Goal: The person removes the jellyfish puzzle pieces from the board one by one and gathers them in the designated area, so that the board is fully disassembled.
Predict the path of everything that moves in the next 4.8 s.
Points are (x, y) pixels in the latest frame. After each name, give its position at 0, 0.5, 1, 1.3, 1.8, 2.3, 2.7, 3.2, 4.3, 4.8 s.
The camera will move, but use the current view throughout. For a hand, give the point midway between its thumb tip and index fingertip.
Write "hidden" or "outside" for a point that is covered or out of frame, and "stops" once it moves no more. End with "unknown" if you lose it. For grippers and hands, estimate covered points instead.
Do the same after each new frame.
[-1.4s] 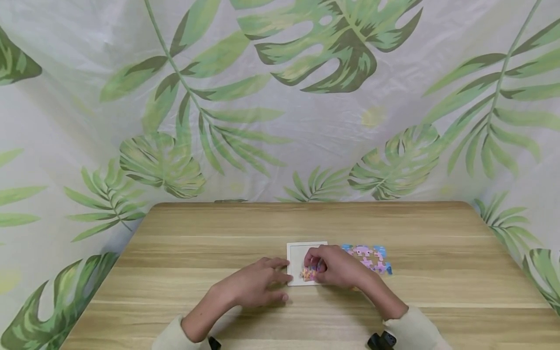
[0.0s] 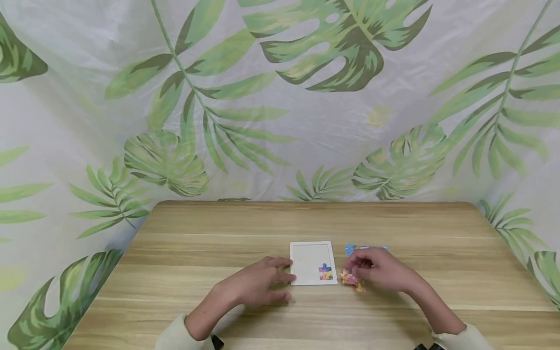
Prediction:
pink and orange puzzle piece: (349, 278) (369, 283) (378, 286) (378, 286) (376, 286) (373, 285) (373, 285) hidden hidden hidden
right hand: (338, 270) (356, 274) (365, 277) (366, 278) (365, 280) (366, 283) (365, 280) (348, 274) (316, 270) (312, 270)

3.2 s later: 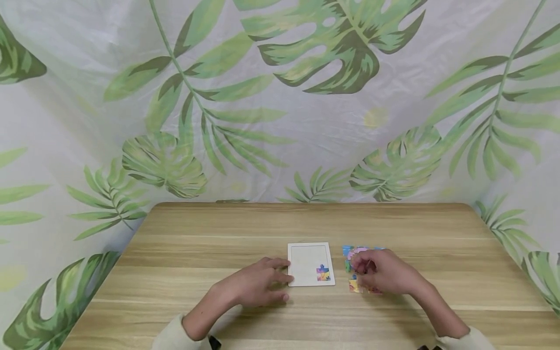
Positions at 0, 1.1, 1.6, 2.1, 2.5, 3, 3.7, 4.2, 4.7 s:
purple, blue and yellow corner puzzle piece: (323, 273) (323, 273) (323, 273) (324, 273) (324, 274) (335, 278) (362, 275) (380, 285) (394, 286)
right hand: (345, 275) (313, 271) (310, 270) (311, 273) (312, 267) (322, 270) (351, 275) (365, 278) (377, 279)

